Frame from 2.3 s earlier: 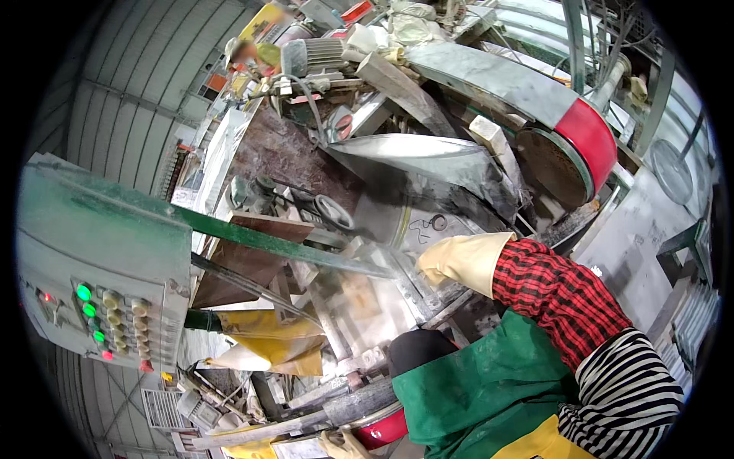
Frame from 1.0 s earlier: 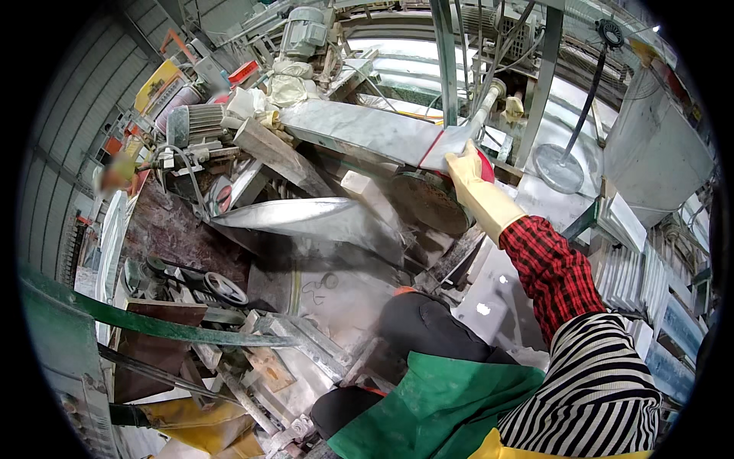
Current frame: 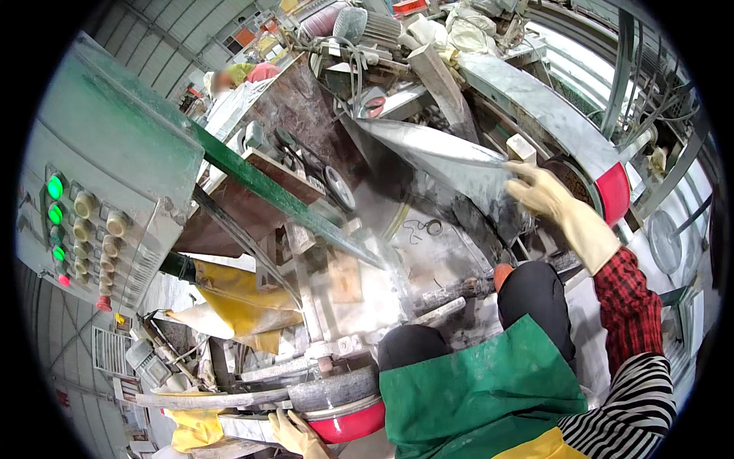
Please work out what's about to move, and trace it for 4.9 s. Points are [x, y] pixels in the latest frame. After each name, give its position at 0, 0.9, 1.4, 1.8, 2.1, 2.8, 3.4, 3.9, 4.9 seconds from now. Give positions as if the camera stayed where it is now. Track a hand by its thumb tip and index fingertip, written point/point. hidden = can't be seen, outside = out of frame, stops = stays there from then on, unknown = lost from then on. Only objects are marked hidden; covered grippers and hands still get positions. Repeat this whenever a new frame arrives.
reddish-brown wooden board: [241, 212] [241, 212] [241, 212] [241, 212] [241, 212] [238, 198] [238, 179] [248, 177] [248, 184]
left hand: [291, 412]/[277, 409] [286, 409]/[278, 409] [288, 407]/[277, 404] [304, 417]/[280, 411] [296, 409]/[279, 406] [312, 409]/[296, 406] [313, 410]/[298, 404] [319, 409]/[303, 403] [334, 406]/[313, 398]
right hand: [509, 192]/[505, 176] [423, 302]/[411, 290] [417, 301]/[408, 292] [430, 308]/[424, 304] [407, 315]/[396, 309] [285, 169]/[283, 152] [280, 146]/[286, 128] [282, 147]/[293, 132] [420, 263]/[412, 246]

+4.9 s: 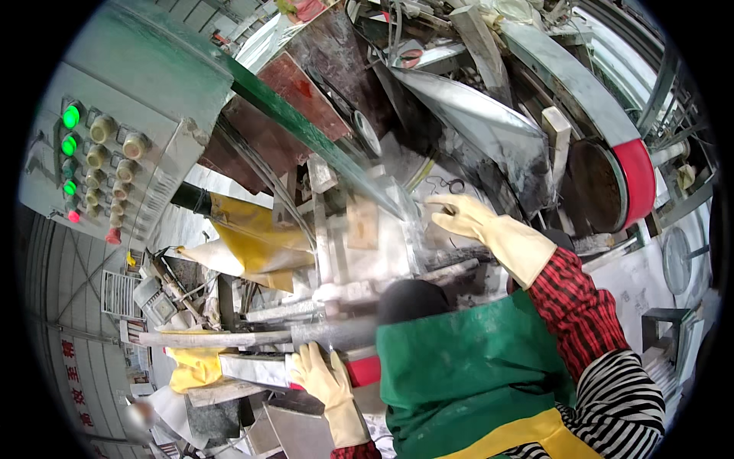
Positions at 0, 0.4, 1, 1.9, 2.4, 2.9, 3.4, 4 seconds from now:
white marble tile: [275, 371] [277, 374] [308, 359] [336, 239] [438, 175] [492, 162] [484, 166] [588, 138]
left hand: [334, 356]/[314, 346] [337, 351]/[304, 344] [346, 369]/[322, 346] [371, 259]/[358, 216] [450, 212]/[440, 159] [281, 358]/[265, 354] [294, 353]/[279, 354] [303, 352]/[281, 346]
right hand: [436, 217]/[430, 201] [464, 226]/[451, 210] [498, 226]/[490, 213] [456, 234]/[447, 222] [445, 181]/[439, 168] [500, 162]/[496, 155] [488, 165]/[487, 160] [589, 144]/[601, 135]

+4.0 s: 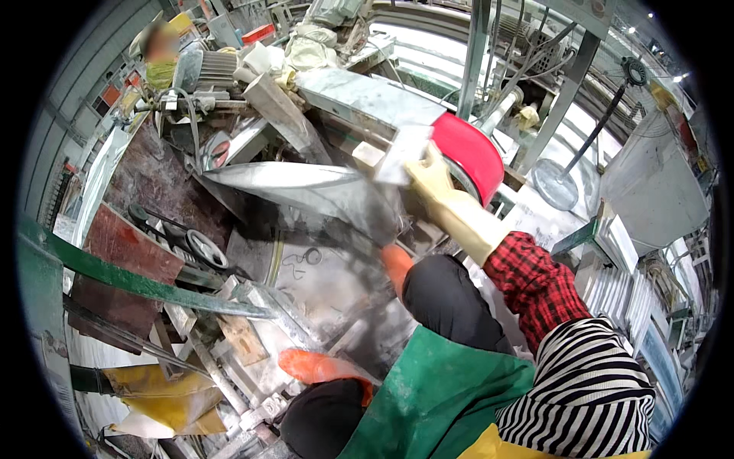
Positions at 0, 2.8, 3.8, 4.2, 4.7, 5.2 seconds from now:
white marble tile: [404, 155] [457, 141] [446, 135] hidden hidden hidden
right hand: [408, 160]/[416, 143] [462, 156]/[458, 153] [354, 267]/[345, 263] [363, 265]/[356, 267] [368, 264]/[363, 266] [368, 263]/[357, 268]

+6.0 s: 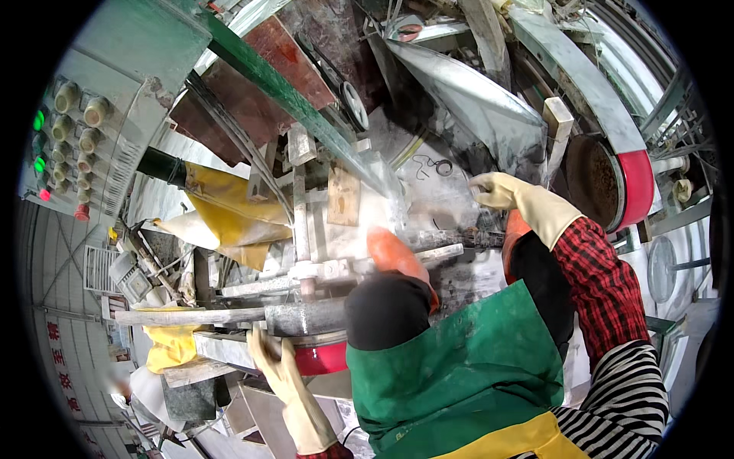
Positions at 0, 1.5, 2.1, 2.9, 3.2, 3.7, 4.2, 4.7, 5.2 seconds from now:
white marble tile: [262, 350] [643, 169] [635, 154] [637, 156] [637, 156] [637, 156] hidden hidden hidden
white marble tile: hidden hidden hidden hidden hidden [248, 350] [248, 350] [256, 346] [334, 168]
left hand: [286, 337]/[258, 321] [263, 326]/[252, 322] [268, 327]/[259, 324] [275, 326]/[264, 321] [276, 326]/[266, 322] [280, 329]/[268, 324] [285, 329]/[268, 321] [273, 338]/[249, 334] [348, 217]/[327, 166]
right hand: [483, 198]/[471, 185] [632, 168]/[640, 162] [633, 182]/[630, 172] [463, 193]/[457, 184] [467, 195]/[462, 185] [470, 195]/[465, 187] [473, 200]/[473, 197] [472, 197]/[472, 194] [349, 190]/[348, 167]

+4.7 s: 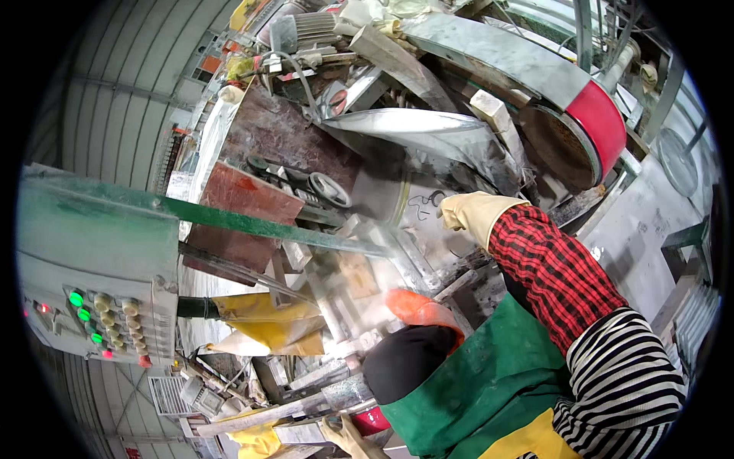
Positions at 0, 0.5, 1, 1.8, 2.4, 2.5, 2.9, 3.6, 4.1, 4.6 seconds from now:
white marble tile: [327, 427] [315, 278] [552, 99] [579, 98] [579, 92] [587, 96] [578, 89] hidden hidden hidden
left hand: [339, 416]/[319, 419] [344, 308]/[309, 279] [317, 375]/[299, 364] [326, 399]/[313, 396] [331, 410]/[324, 411] [331, 409]/[323, 410] [337, 404]/[328, 405] [341, 405]/[332, 404] stops
right hand: [456, 229]/[455, 226] [336, 287]/[332, 266] [551, 115]/[569, 94] [583, 104]/[596, 98] [589, 104]/[588, 96] [589, 108]/[582, 103] [505, 110]/[509, 114] [479, 217]/[477, 215] [478, 219]/[475, 214] [475, 217]/[478, 219]

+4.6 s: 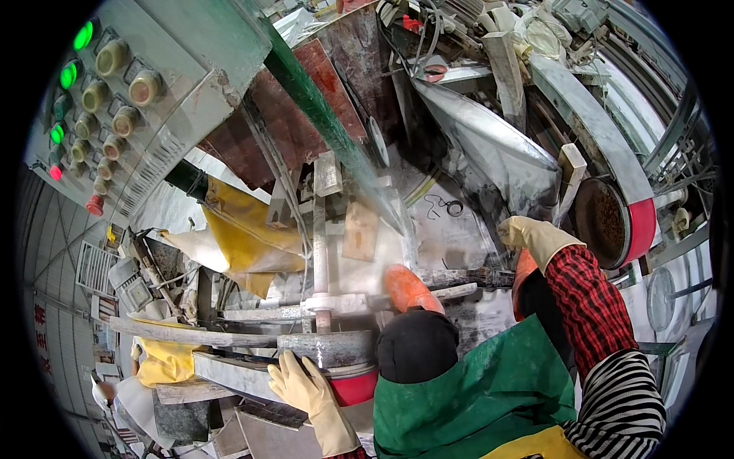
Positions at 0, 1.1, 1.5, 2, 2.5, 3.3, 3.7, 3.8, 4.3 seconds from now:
white marble tile: [262, 381] [265, 382] [283, 383] [350, 235] [564, 163] [640, 195] [643, 205] [644, 198] [644, 198]
left hand: [305, 360]/[288, 353] [303, 371]/[279, 362] [299, 375]/[282, 367] [377, 277]/[364, 230] [296, 310]/[280, 293] [257, 363]/[248, 359] [261, 365]/[250, 362] [265, 363]/[251, 361] [276, 363]/[261, 360]
right hand: [504, 239]/[505, 243] [504, 241]/[500, 236] [501, 238]/[494, 232] [417, 233]/[406, 223] [565, 174]/[568, 156] [636, 204]/[643, 205] [630, 209]/[635, 203] [632, 201]/[640, 194] [504, 227]/[497, 216]

